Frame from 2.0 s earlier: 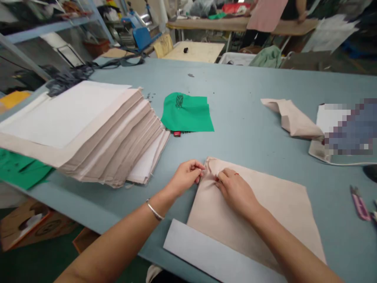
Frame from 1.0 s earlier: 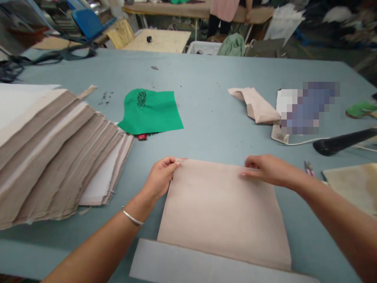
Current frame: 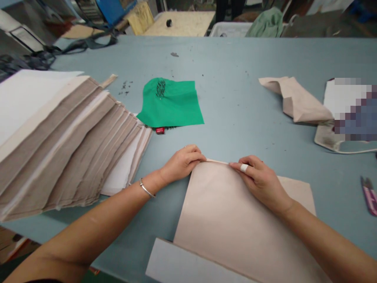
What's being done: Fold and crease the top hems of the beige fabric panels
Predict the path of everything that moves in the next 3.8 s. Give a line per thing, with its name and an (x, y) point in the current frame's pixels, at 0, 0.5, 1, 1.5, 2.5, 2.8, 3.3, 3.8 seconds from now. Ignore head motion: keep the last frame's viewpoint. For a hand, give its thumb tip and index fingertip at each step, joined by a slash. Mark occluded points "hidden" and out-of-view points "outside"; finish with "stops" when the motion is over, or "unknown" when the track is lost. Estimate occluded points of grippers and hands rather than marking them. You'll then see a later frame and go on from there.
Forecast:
beige fabric panel: (244, 220) (244, 220) (247, 221) (249, 222) (252, 222) (254, 220) (253, 219) (250, 219)
left hand: (199, 159)/(207, 163) (202, 165)/(212, 165) (187, 165)/(193, 164) (210, 177)/(220, 170) (215, 178)/(227, 167) (220, 177)/(227, 169) (228, 180)/(241, 170) (237, 181)/(248, 174)
right hand: (240, 169)/(228, 165) (237, 174)/(224, 169) (235, 175)/(221, 165) (237, 171)/(233, 165) (269, 177)/(269, 172) (264, 175)/(252, 170) (267, 181)/(253, 175) (299, 187)/(279, 179)

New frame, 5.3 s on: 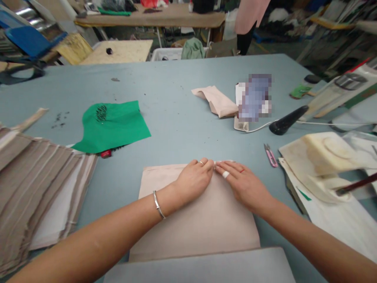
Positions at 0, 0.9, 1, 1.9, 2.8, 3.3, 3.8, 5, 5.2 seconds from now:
beige fabric panel: (193, 208) (193, 208) (193, 207) (193, 207) (195, 208) (195, 207) (197, 208) (187, 217) (187, 217)
left hand: (209, 175)/(211, 170) (218, 181)/(222, 176) (219, 182)/(222, 176) (222, 180)/(224, 176) (203, 184)/(208, 175) (158, 185)/(164, 176) (141, 189)/(139, 175) (167, 222)/(171, 227) (173, 227)/(183, 215)
right hand: (234, 177)/(219, 168) (231, 163)/(233, 166) (230, 161)/(232, 166) (232, 162)/(239, 169) (224, 178)/(216, 169) (230, 176)/(225, 167) (235, 178)/(239, 164) (173, 221)/(170, 229) (183, 214)/(178, 224)

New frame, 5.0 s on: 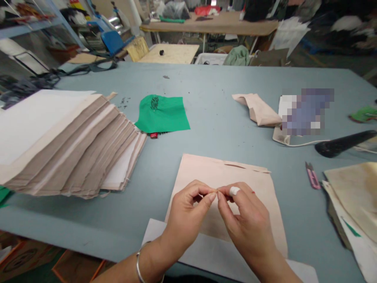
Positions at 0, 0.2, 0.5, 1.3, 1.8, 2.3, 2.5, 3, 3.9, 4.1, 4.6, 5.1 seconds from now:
left hand: (216, 194)/(218, 199) (221, 199)/(229, 193) (229, 200)/(234, 193) (235, 203)/(240, 192) (226, 185)/(233, 177) (239, 180)/(246, 173) (240, 179)/(245, 171) (251, 180)/(253, 170) (220, 175)/(219, 166) (214, 175)/(215, 166) (189, 167)/(190, 158) (183, 156)/(184, 155)
right hand: (221, 195)/(219, 199) (229, 192)/(225, 198) (237, 191)/(237, 200) (246, 192)/(248, 199) (312, 207)/(323, 231) (265, 168)/(266, 173) (266, 170)/(266, 174) (278, 173)/(269, 168) (238, 176)/(238, 167) (236, 179)/(235, 169) (264, 184)/(262, 173) (256, 169)/(257, 171)

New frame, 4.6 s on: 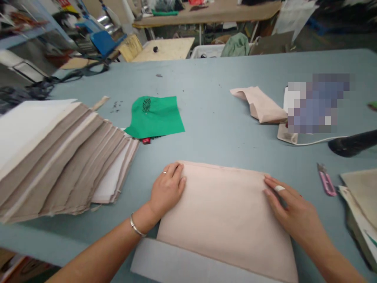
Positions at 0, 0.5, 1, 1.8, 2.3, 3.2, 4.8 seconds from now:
beige fabric panel: (224, 212) (222, 210) (220, 227) (222, 223) (228, 223) (215, 218) (225, 257)
left hand: (183, 176)/(184, 165) (176, 164)/(177, 163) (169, 159)/(171, 159) (208, 206)/(218, 190) (178, 191)/(184, 173) (212, 258)/(218, 227) (152, 248)/(155, 257)
right hand: (268, 194)/(265, 181) (258, 175)/(261, 177) (273, 226)/(276, 233) (210, 266)/(213, 216) (261, 266)/(258, 227) (297, 248)/(302, 223) (268, 235)/(281, 263)

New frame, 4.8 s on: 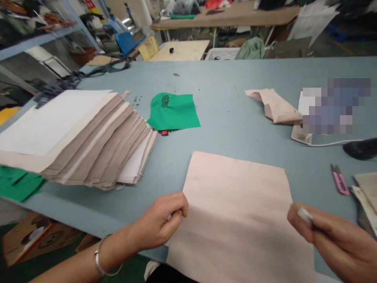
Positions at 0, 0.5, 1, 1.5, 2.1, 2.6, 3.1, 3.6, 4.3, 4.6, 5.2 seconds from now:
beige fabric panel: (239, 236) (230, 238) stops
beige fabric panel: (240, 185) (240, 185) (240, 185) (240, 185) (233, 193) (235, 192) (235, 191) (234, 188) stops
left hand: (179, 216)/(182, 224) (176, 181)/(185, 190) (192, 193)/(198, 167) (182, 188)/(194, 172) (180, 166)/(184, 166) (196, 160)/(192, 167) (189, 163)/(188, 170) (198, 156)/(199, 159) (196, 152)/(201, 148) (194, 152)/(199, 154) (195, 159)/(198, 158)
right hand: (284, 210)/(295, 234) (163, 177)/(162, 185) (192, 153)/(185, 170) (204, 152)/(206, 165) (203, 178)/(203, 178) (205, 182)/(200, 180) (206, 186)/(202, 186) (202, 162)/(199, 152) (224, 157)/(225, 158) (222, 156)/(215, 156) (221, 163)/(211, 157)

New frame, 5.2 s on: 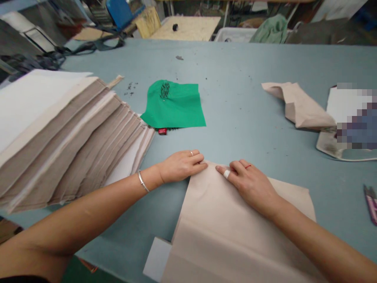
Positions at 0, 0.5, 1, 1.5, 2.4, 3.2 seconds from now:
beige fabric panel: (246, 210) (249, 212) (249, 214) (252, 218) (245, 215) (246, 216)
left hand: (200, 169)/(204, 167) (208, 175)/(214, 168) (215, 179)/(227, 169) (211, 178)/(225, 169) (267, 192)/(270, 188) (254, 189)/(256, 184)
right hand: (231, 176)/(219, 167) (234, 174)/(225, 166) (240, 180)/(233, 173) (270, 187)/(259, 182) (313, 197)/(298, 190) (324, 217)/(302, 200)

